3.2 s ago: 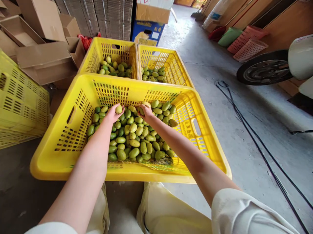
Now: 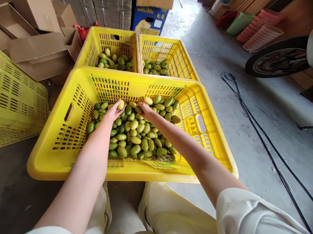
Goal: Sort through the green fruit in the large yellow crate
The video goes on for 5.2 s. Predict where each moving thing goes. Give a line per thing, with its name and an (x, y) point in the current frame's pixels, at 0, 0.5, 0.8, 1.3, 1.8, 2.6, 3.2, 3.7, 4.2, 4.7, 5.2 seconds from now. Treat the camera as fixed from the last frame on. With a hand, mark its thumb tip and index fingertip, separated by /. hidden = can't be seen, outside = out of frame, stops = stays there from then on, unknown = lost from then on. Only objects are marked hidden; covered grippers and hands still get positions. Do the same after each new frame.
left hand: (120, 100)/(121, 100) (119, 100)/(120, 100) (118, 100)/(118, 99) (121, 100)/(121, 98) (110, 100)/(117, 99) (121, 102)/(122, 102) (124, 102)/(123, 101) (118, 100)/(119, 102) (119, 99)/(118, 99) (115, 101)/(118, 100) (121, 103)/(118, 101)

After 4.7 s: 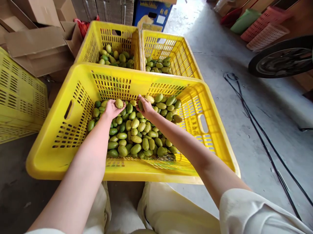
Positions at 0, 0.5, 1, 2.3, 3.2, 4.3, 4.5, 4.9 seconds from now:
pale yellow-green oval fruit: (119, 103) (117, 106) (116, 104) (120, 89) (111, 92) (122, 87) (120, 88) (123, 88)
dark green oval fruit: (141, 105) (139, 107) (142, 105) (148, 94) (155, 89) (148, 89) (151, 90) (143, 88)
left hand: (116, 99)/(119, 97) (122, 102)/(120, 99) (117, 94)/(118, 98) (116, 81)/(118, 80) (112, 86)/(113, 80) (121, 79)/(123, 80) (123, 77)/(123, 82) (119, 81)/(126, 79)
right hand: (136, 95)/(139, 98) (133, 100)/(137, 99) (143, 94)/(139, 98) (151, 92)/(149, 89) (155, 79)/(153, 79) (145, 79)/(146, 80) (145, 81)/(149, 80) (144, 81)/(142, 77)

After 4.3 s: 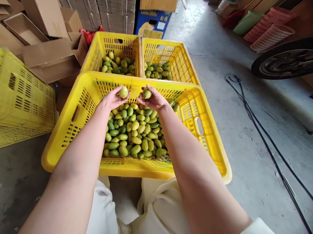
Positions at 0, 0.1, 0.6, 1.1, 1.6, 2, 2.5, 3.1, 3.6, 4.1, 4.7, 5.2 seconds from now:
pale yellow-green oval fruit: (123, 92) (121, 93) (124, 93) (117, 95) (119, 90) (121, 94) (118, 94) (120, 89) (121, 91) (123, 88) (121, 88) (119, 95)
dark green oval fruit: (147, 94) (150, 95) (142, 93) (151, 94) (151, 92) (147, 90) (151, 95) (149, 93) (146, 87) (151, 94) (153, 96) (150, 92)
left hand: (122, 85)/(124, 86) (124, 84)/(124, 88) (121, 87)/(127, 86) (118, 84)/(119, 84) (120, 80)/(123, 82) (124, 82)/(125, 87) (120, 81)/(123, 83) (119, 79)/(123, 81) (118, 82)/(123, 82) (118, 79)/(123, 79) (115, 81)/(119, 78) (114, 89)/(120, 87)
right hand: (144, 85)/(145, 86) (144, 86)/(148, 86) (143, 87)/(141, 84) (150, 83)/(151, 82) (146, 80)/(146, 84) (151, 80)/(147, 80) (147, 82)/(149, 85) (147, 80)/(148, 84) (151, 79)/(147, 82) (151, 77)/(148, 85) (151, 81)/(149, 88) (153, 85)/(151, 85)

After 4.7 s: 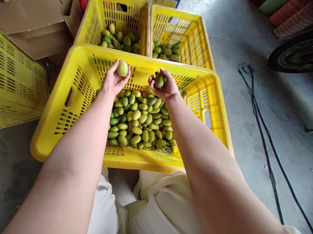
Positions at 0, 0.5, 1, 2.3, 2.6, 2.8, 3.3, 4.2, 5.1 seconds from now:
pale yellow-green oval fruit: (122, 68) (120, 78) (120, 79) (120, 76) (122, 76) (125, 75) (117, 79) (118, 79) (119, 76)
dark green oval fruit: (159, 81) (156, 76) (161, 81) (153, 80) (152, 78) (152, 75) (155, 80) (159, 84) (158, 82)
left hand: (116, 58)/(121, 56) (114, 70)/(121, 69) (121, 66)/(124, 70) (116, 61)/(122, 71) (118, 66)/(124, 70) (120, 63)/(122, 69) (116, 62)/(118, 68) (118, 64)/(119, 69) (117, 68)/(119, 70)
right hand: (159, 62)/(156, 71) (161, 68)/(158, 68) (164, 68)/(160, 69) (154, 60)/(151, 72) (157, 60)/(151, 70) (157, 60)/(151, 69) (157, 64)/(152, 73) (164, 74)/(161, 75) (157, 71)/(159, 73)

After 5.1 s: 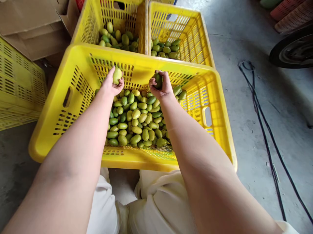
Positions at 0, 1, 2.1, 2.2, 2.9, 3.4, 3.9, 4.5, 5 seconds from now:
pale yellow-green oval fruit: (117, 75) (121, 72) (116, 80) (115, 80) (118, 63) (119, 37) hidden hidden hidden
dark green oval fruit: (157, 81) (156, 71) hidden hidden hidden hidden hidden hidden hidden
left hand: (115, 67)/(118, 69) (116, 63)/(121, 64) (117, 69)/(116, 73) (116, 69)/(116, 73) (117, 52)/(119, 48) (95, 19)/(106, 23) (125, 108)/(121, 104) (127, 108)/(127, 104) (134, 107)/(132, 104)
right hand: (155, 69)/(158, 72) (160, 63)/(153, 69) (185, 59)/(190, 57) (187, 57)/(189, 54) (173, 65)/(175, 53) (173, 64)/(175, 51) (173, 65)/(172, 52) (158, 117)/(158, 114) (156, 142)/(154, 136)

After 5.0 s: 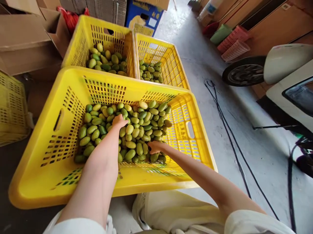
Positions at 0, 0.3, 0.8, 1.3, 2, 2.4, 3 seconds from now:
plump green oval fruit: hidden hidden (122, 110) (110, 89) (118, 91) (117, 93) (112, 99)
slim olive-green oval fruit: hidden (153, 155) (146, 118) (144, 86) (135, 93) (136, 98) (135, 98)
left hand: (127, 122)/(124, 119) (127, 112)/(126, 112) (121, 101)/(128, 104) (105, 82)/(113, 77) (114, 84)/(122, 83) (112, 86)/(118, 82) (110, 94)/(114, 87)
right hand: (150, 155)/(147, 149) (151, 163)/(151, 154) (144, 113)/(143, 115) (145, 80)/(142, 74) (138, 87)/(136, 83) (132, 86)/(135, 87) (130, 88)/(132, 90)

